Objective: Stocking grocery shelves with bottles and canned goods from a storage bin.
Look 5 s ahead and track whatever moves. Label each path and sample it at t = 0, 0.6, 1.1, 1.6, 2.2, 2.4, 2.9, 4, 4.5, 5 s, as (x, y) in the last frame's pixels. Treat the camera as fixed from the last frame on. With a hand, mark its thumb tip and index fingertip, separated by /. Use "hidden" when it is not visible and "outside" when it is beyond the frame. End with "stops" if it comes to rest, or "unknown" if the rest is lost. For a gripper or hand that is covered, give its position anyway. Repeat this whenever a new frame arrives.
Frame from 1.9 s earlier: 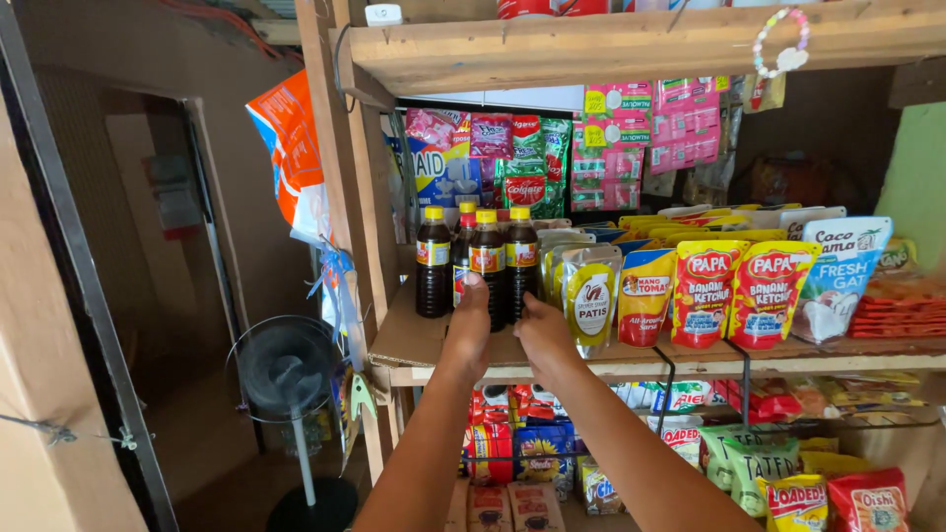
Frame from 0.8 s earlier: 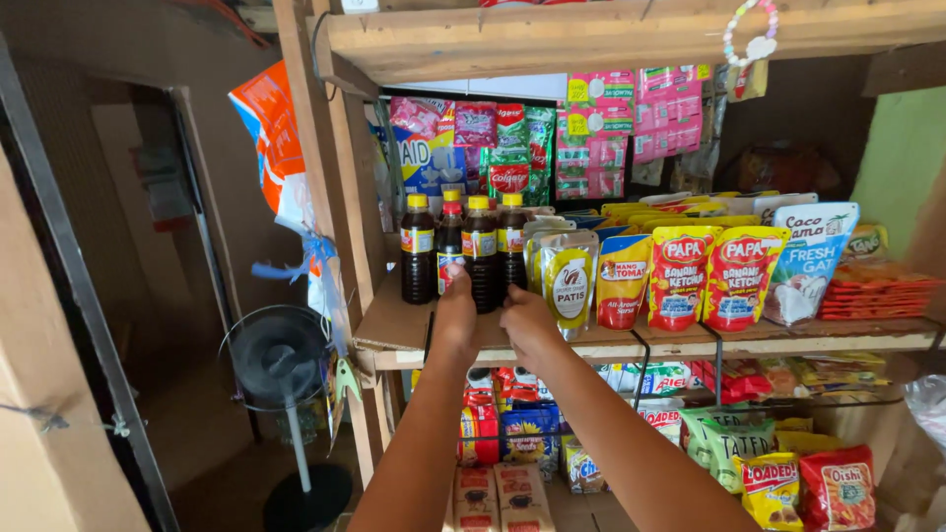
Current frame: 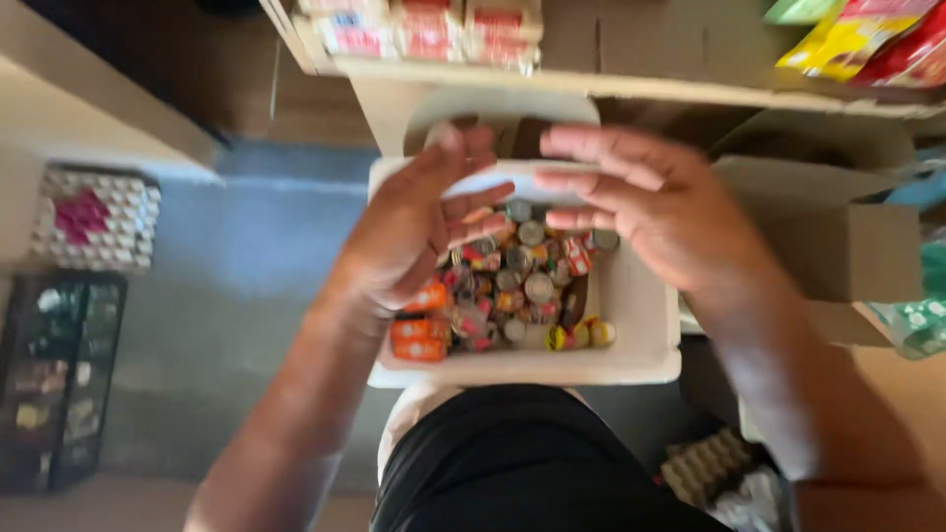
small clear bottle with red label and black cap: hidden hidden hidden (583, 282) (622, 317) (644, 305) (639, 303) (638, 293) (637, 289) (649, 283)
left hand: (447, 140)/(486, 137) (475, 295)/(475, 284) (485, 290)/(486, 286) (567, 264)/(565, 250) (618, 289)/(620, 276) (631, 314)/(639, 267) (626, 328)/(639, 260) (625, 340)/(648, 250) (618, 330)/(631, 269) (621, 312)/(635, 255)
right hand: (586, 178)/(557, 138) (521, 318)/(511, 313) (541, 319)/(533, 309) (590, 295)/(574, 308) (628, 338)/(625, 294) (654, 324)/(635, 288) (654, 324)/(626, 286) (630, 332)/(628, 275) (632, 325)/(627, 274) (645, 315)/(638, 275)

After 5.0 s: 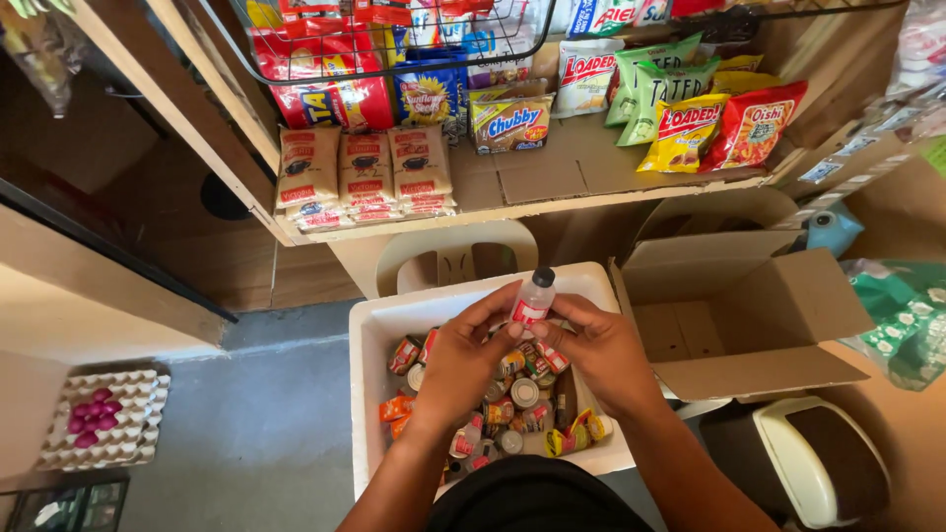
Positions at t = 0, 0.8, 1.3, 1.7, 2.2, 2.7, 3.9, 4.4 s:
small clear bottle with red label and black cap: (532, 301) (553, 259) (568, 168) (559, 136) (472, 135) (467, 127) (460, 110) (460, 110)
left hand: (519, 327)/(520, 286) (531, 283)/(536, 256) (552, 195)/(563, 158) (542, 155)/(556, 126) (473, 169)/(460, 136) (478, 162)/(454, 132) (486, 165)/(468, 149) (484, 286)/(484, 281)
right hand: (539, 327)/(529, 301) (558, 284)/(557, 246) (575, 184)/(573, 161) (566, 155)/(565, 137) (481, 151)/(471, 129) (475, 146)/(466, 132) (485, 148)/(475, 145) (496, 281)/(489, 278)

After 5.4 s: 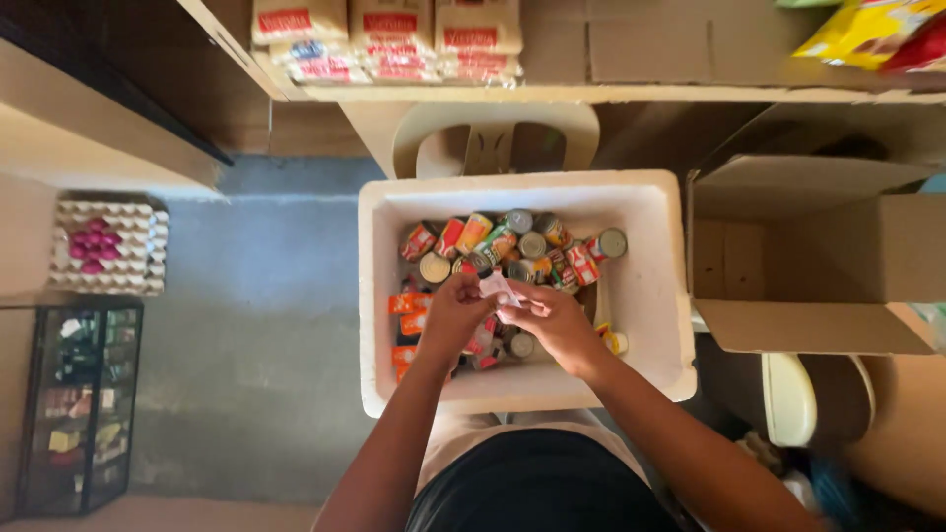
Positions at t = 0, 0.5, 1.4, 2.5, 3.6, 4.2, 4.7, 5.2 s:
small clear bottle with red label and black cap: (500, 290) (613, 402) (663, 469) (672, 309) outside outside hidden hidden
left hand: (500, 299)/(489, 285) (544, 340)/(545, 304) (557, 349)/(554, 302) (584, 298)/(583, 251) (569, 15)/outside (566, 20)/outside (557, 178)/(560, 158) (480, 344)/(475, 334)
right hand: (507, 311)/(502, 284) (574, 337)/(543, 317) (593, 349)/(564, 313) (613, 271)/(583, 251) outside outside (575, 158)/(567, 139) (494, 345)/(493, 341)

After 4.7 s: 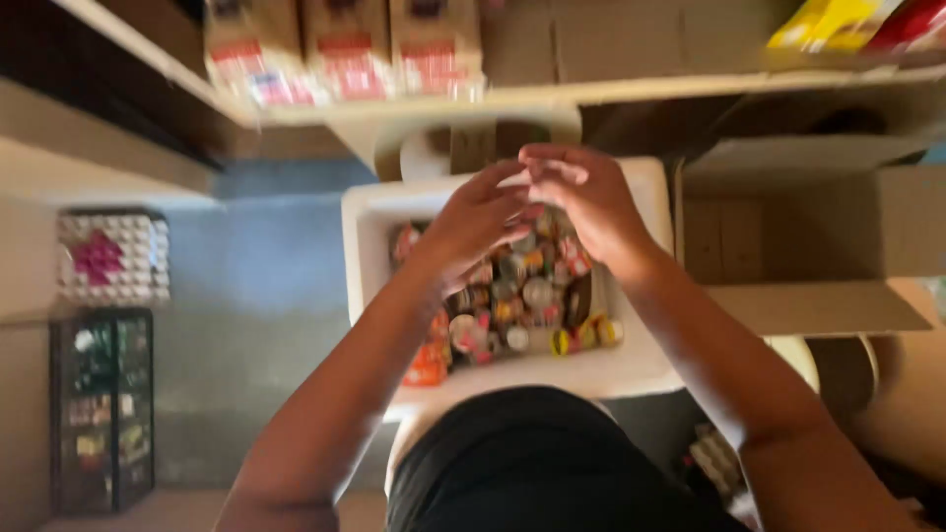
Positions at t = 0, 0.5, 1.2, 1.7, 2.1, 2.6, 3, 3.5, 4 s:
small clear bottle with red label and black cap: hidden hidden (481, 323) (537, 329) (564, 336) (569, 352) (578, 362) stops
left hand: (520, 201)/(525, 179) (477, 354)/(473, 344) (482, 327)/(468, 317) (535, 354)/(529, 313) (552, 385)/(554, 330) (550, 407)/(549, 343) (551, 420)/(558, 352) stops
right hand: (537, 179)/(529, 160) (492, 353)/(491, 350) (497, 331)/(487, 316) (561, 342)/(546, 310) (586, 347)/(567, 320) (591, 367)/(564, 323) (601, 387)/(574, 333) (595, 388)/(574, 329) (588, 387)/(580, 327)

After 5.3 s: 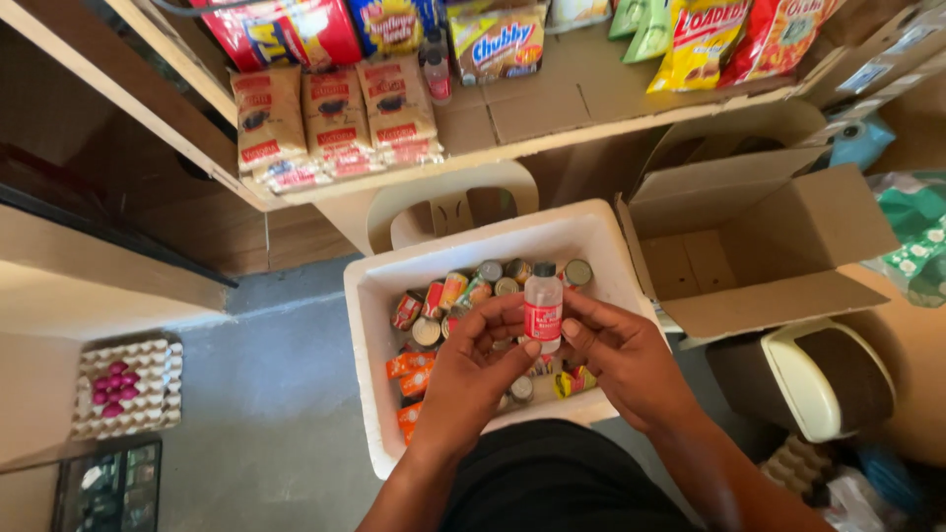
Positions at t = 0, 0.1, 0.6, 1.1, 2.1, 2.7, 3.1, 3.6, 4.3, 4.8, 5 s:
small clear bottle with red label and black cap: (542, 309) (543, 310) (544, 309) (540, 306) (525, 275) (485, 94) (463, 88) (461, 75) hidden hidden hidden
left hand: (535, 347)/(528, 300) (536, 349)/(529, 302) (540, 352)/(526, 302) (535, 350)/(524, 302) (515, 300)/(510, 262) (471, 131)/(475, 92) (464, 105)/(454, 84) (478, 117)/(460, 86) (477, 321)/(477, 318) (480, 389)/(478, 368) (474, 393)/(473, 364)
right hand: (571, 327)/(556, 293) (572, 326)/(557, 291) (574, 325)/(555, 294) (569, 322)/(548, 292) (553, 288)/(544, 268) (474, 106)/(484, 82) (465, 100)/(468, 79) (466, 93)/(463, 80) (502, 316)/(496, 305) (496, 394)/(493, 373) (499, 393)/(495, 381)

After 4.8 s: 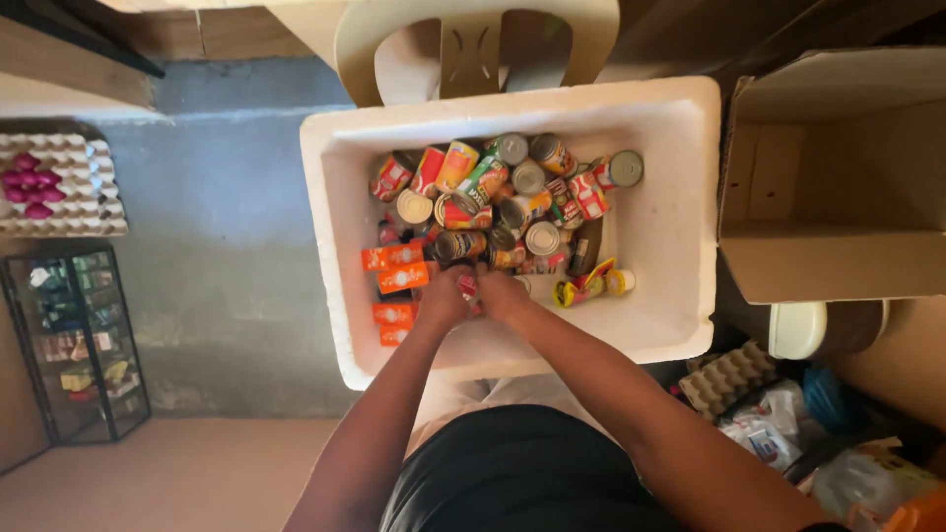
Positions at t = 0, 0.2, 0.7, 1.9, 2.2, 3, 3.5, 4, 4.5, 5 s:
small clear bottle with red label and black cap: (469, 290) (467, 294) (465, 293) (601, 356) (607, 382) (614, 382) (610, 368) (599, 368) (596, 367) (591, 377)
left hand: (466, 298)/(467, 270) (459, 301)/(462, 267) (459, 310)/(467, 281) (590, 408)/(584, 353) (591, 439)/(579, 374) (598, 449)/(589, 390) (596, 429)/(583, 352) (576, 405)/(582, 338) (571, 397)/(573, 324) (574, 418)/(570, 317)
right hand: (483, 302)/(484, 277) (486, 299)/(485, 284) (474, 306)/(471, 281) (630, 376)/(622, 306) (640, 397)/(619, 324) (648, 398)/(629, 322) (627, 388)/(633, 319) (639, 393)/(633, 338) (647, 383)/(631, 347) (635, 397)/(627, 350)

